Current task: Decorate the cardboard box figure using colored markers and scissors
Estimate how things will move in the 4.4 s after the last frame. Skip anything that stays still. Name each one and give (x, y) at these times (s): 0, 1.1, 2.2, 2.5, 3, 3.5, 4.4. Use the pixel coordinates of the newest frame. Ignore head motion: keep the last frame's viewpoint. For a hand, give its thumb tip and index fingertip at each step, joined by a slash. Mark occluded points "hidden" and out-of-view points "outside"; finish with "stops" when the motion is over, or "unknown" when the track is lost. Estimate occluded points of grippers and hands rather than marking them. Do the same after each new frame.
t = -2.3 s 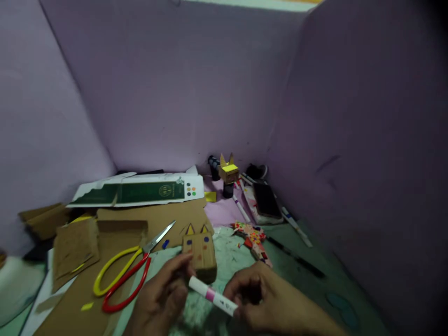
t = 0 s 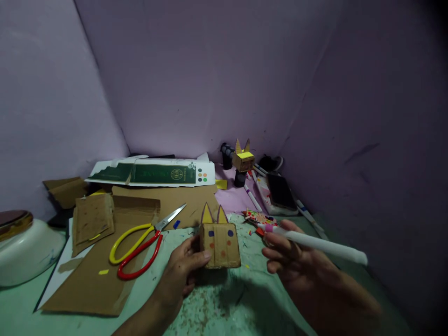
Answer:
white marker with pink tip: (314, 243) (287, 300) (278, 303) (276, 303) (277, 304) (274, 302) (274, 301)
left hand: (212, 249)/(209, 236) (216, 260)/(211, 239) stops
right hand: (314, 256)/(282, 224) (247, 269)/(247, 278) (241, 270)/(241, 282) stops

